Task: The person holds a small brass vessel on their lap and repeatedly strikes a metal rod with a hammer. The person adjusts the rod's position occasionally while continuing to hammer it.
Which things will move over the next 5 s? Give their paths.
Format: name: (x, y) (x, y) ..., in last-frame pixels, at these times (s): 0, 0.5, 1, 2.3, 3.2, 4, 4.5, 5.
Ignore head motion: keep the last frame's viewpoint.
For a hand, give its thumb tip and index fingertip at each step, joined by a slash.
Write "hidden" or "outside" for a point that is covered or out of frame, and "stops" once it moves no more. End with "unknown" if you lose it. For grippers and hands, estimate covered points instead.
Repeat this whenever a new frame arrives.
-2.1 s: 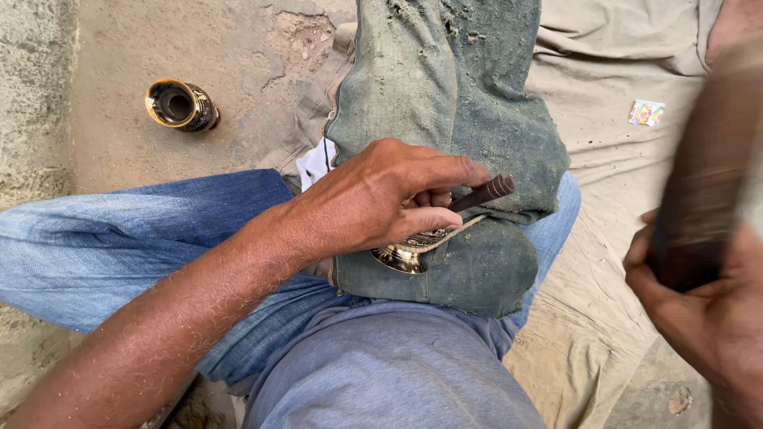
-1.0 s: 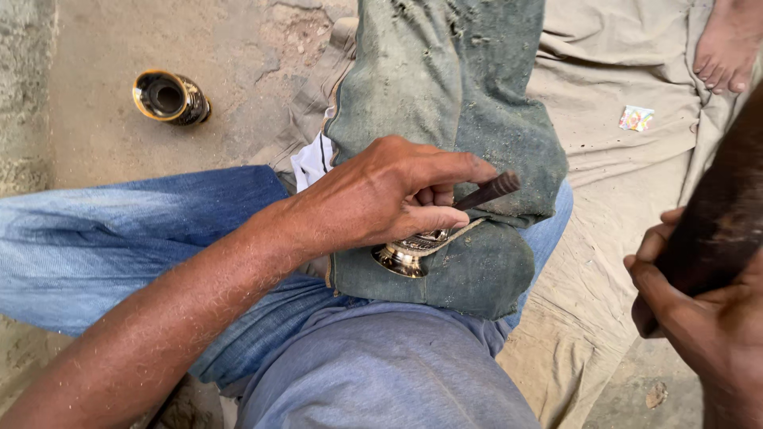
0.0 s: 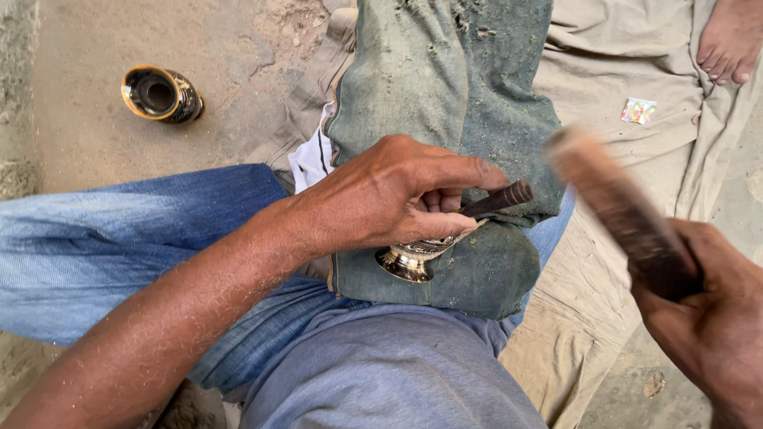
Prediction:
dark metal chisel rod: (494, 203) (498, 204) (501, 207) (488, 229) (435, 156) (470, 184) (410, 144) (423, 144)
wooden mallet stick: (626, 217) (724, 230) (628, 229) (692, 334) (726, 105) (597, 187) (712, 105) (599, 60)
left hand: (470, 232)/(505, 182) (475, 234)/(513, 180) (474, 235)/(516, 188) (461, 252)/(504, 220) (437, 195)/(429, 158) (453, 219)/(472, 172) (423, 183)/(404, 153) (430, 184)/(421, 134)
right hand: (635, 263)/(648, 233) (640, 269)/(659, 244) (642, 267)/(656, 246) (589, 305)/(629, 303) (636, 182)/(660, 158) (580, 243)/(593, 210) (626, 199)/(659, 164) (663, 142)/(672, 93)

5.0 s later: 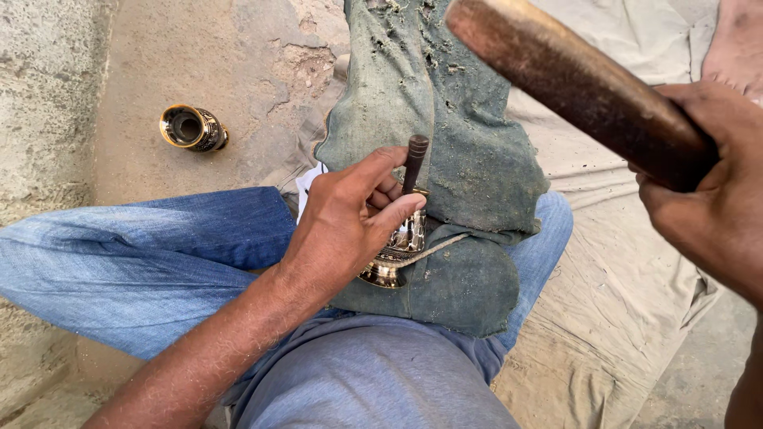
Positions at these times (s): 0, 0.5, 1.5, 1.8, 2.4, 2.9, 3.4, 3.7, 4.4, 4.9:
dark metal chisel rod: (412, 168) (418, 172) (408, 165) (405, 164) (399, 165) (396, 164) (394, 165) (392, 167) (392, 172) (396, 173)
wooden mallet stick: (584, 91) (555, 132) (643, 74) (544, 84) (623, 71) (520, 97) (667, 82) (594, 62) (660, 63) (653, 79)
left hand: (419, 205)/(411, 159) (422, 207)/(419, 161) (413, 199)/(407, 151) (410, 198)/(400, 152) (404, 198)/(398, 156) (401, 197)/(393, 152) (401, 198)/(391, 154) (400, 200)/(388, 155) (399, 205)/(387, 161) (408, 206)/(394, 168)
right hand: (656, 167)/(659, 118) (623, 180)/(606, 151) (592, 154)/(605, 136) (599, 166)/(594, 114) (583, 155)/(589, 91) (596, 168)/(584, 123) (588, 122)/(616, 50) (587, 139)/(582, 72) (585, 147)/(599, 95) (580, 162)/(608, 108)

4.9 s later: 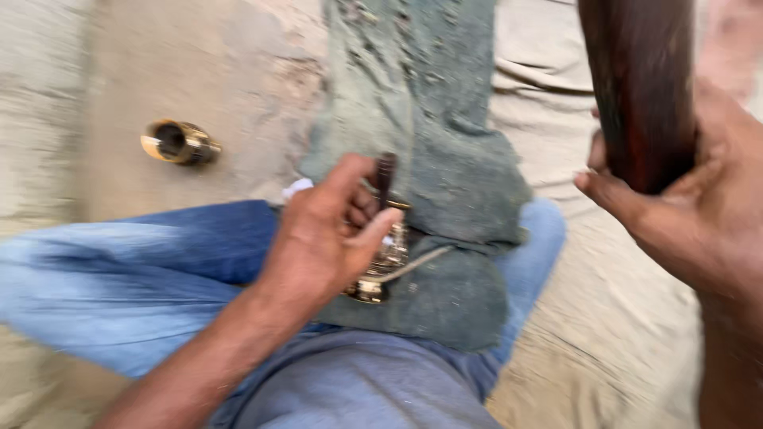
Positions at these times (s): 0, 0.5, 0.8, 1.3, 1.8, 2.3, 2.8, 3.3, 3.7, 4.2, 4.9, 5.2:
dark metal chisel rod: (384, 184) (407, 195) (415, 190) (343, 156) (354, 126) (434, 187) (487, 221) (373, 149) (445, 203) (476, 241) stops
wooden mallet stick: (641, 83) (613, 104) (535, 180) (566, 183) (476, 227) (571, 258) (605, 300) (491, 234) (610, 257) (744, 275) (711, 268) (691, 284)
small engraved brass vessel: (384, 253) (384, 253) (384, 253) (384, 253) (373, 242) (372, 260) (372, 260) (385, 243) (382, 270) stops
left hand: (397, 217)/(381, 179) (411, 223)/(407, 175) (410, 227)/(410, 183) (366, 184)/(351, 144) (379, 137)/(360, 113) (428, 226)/(434, 183) (454, 252)/(488, 210) (397, 164)/(389, 143) (432, 238)/(445, 194) (455, 269)/(497, 217) (453, 270)/(490, 221) (451, 264)/(487, 215)
right hand: (571, 169)/(596, 114) (578, 204)/(586, 156) (600, 230)/(586, 184) (509, 267)/(523, 229) (422, 294)/(436, 235) (519, 320)/(547, 279) (525, 350)/(553, 318) (440, 302)/(456, 237) (548, 316)/(582, 268) (630, 344)/(664, 320) (657, 349)/(690, 338) (641, 350)/(659, 317)

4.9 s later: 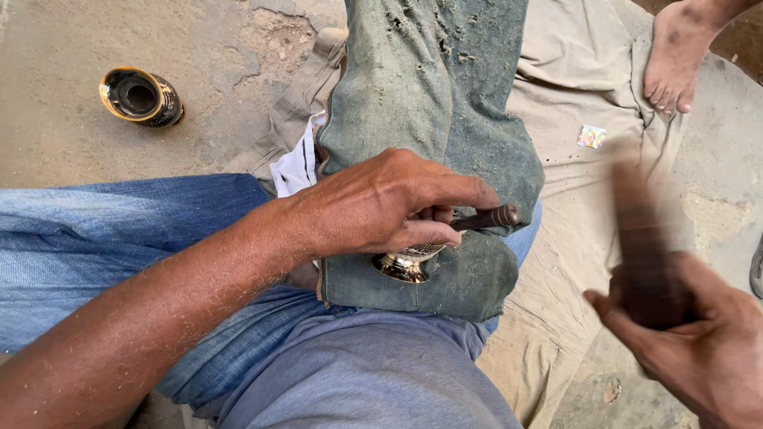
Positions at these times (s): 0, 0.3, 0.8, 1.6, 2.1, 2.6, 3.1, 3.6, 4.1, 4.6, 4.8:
dark metal chisel rod: (479, 220) (477, 215) (481, 207) (485, 210) (485, 214) (469, 186) (452, 185) (460, 194) (454, 198) stops
wooden mallet stick: (644, 244) (637, 257) (697, 237) (602, 253) (625, 245) (693, 261) (600, 167) (658, 162) (552, 220) (573, 204) (564, 209)
left hand: (459, 248)/(496, 203) (454, 243)/(492, 197) (459, 237)/(496, 192) (464, 241)/(503, 188) (464, 244)/(507, 191) (456, 225)/(468, 179) (439, 224)/(456, 170) (445, 230)/(465, 174) (434, 231)/(458, 181) stops
right hand: (600, 310)/(624, 300) (594, 312)/(611, 285) (606, 294)/(631, 275) (605, 330)/(641, 316) (596, 311)/(640, 300) (634, 284)/(675, 247) (607, 238)/(618, 204) (602, 247)/(618, 219) (587, 268)/(583, 226) (585, 257)/(598, 223) (591, 259)/(600, 228)

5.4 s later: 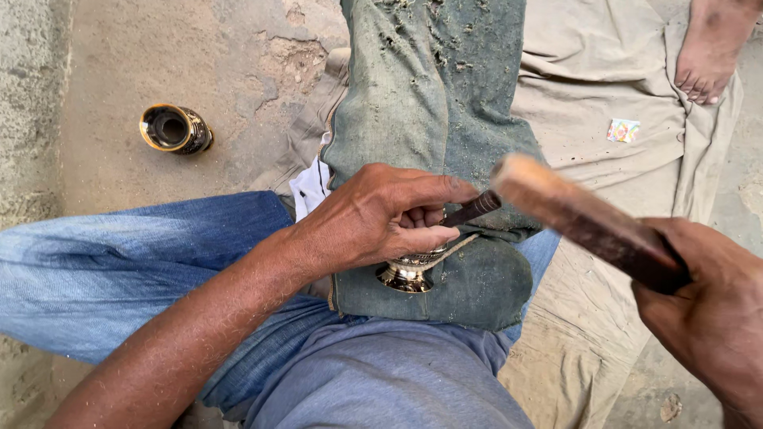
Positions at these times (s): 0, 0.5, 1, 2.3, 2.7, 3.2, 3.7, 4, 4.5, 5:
dark metal chisel rod: (467, 212) (469, 210) (472, 221) (410, 155) (451, 160) (454, 164) (450, 161) (444, 158) (442, 155) (433, 157)
wooden mallet stick: (593, 224) (651, 198) (580, 235) (645, 140) (704, 60) (672, 67) (608, 136) (621, 109) (717, 45) (714, 40)
small engraved brass vessel: (415, 259) (415, 259) (415, 259) (415, 233) (419, 240) stops
left hand: (448, 242)/(473, 196) (450, 242)/(477, 190) (452, 248)/(478, 209) (424, 185)/(418, 154) (450, 199)/(450, 147) (454, 203)/(454, 154) (450, 198)/(451, 154) (449, 195)/(445, 144) (444, 196)/(440, 142) (440, 190)/(434, 141)
right hand: (630, 258)/(629, 235) (641, 267)/(665, 240) (602, 281)/(609, 254) (572, 229)/(604, 181) (637, 170)/(673, 118) (669, 183)/(671, 127) (654, 178)/(646, 129) (650, 159)/(663, 123) (654, 133)/(674, 97) (663, 115)/(673, 93)

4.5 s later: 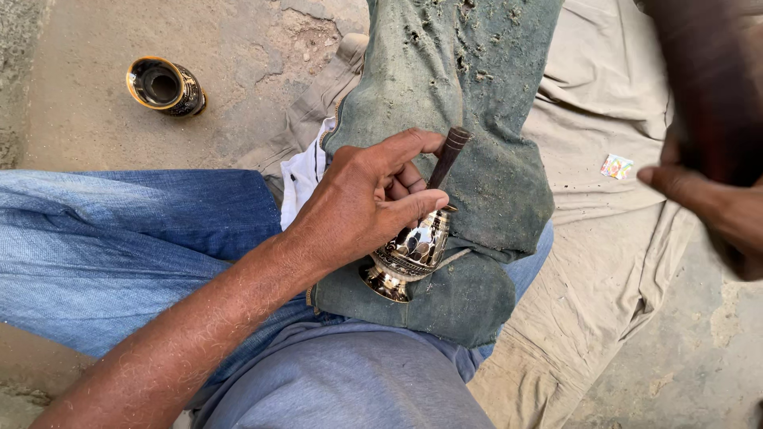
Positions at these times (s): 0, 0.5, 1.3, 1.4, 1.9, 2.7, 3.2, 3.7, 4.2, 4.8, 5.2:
dark metal chisel rod: (444, 163) (435, 163) (427, 165) (425, 162) (422, 163) (429, 168) (455, 178) (456, 177) (457, 171) stops
wooden mallet stick: (718, 101) (715, 96) (556, 126) (673, 44) (721, 71) outside (635, 154) (656, 142) outside (757, 117) (756, 137)
left hand: (439, 205)/(443, 149) (436, 199)/(437, 148) (430, 200)/(428, 145) (425, 200)/(424, 147) (428, 199)/(419, 147) (430, 207)/(427, 159) (444, 215)/(456, 155) (448, 213)/(457, 162) (447, 207)/(457, 154) stops
right hand: (645, 175)/(669, 144) (656, 159)/(668, 140) (666, 173)/(669, 120) (645, 147)/(673, 77) (635, 136)/(669, 79) (669, 135)/(704, 75) (638, 251)/(673, 161) (649, 247)/(642, 165) (678, 241)/(693, 176) (669, 224)/(692, 193) (650, 203)/(685, 195)

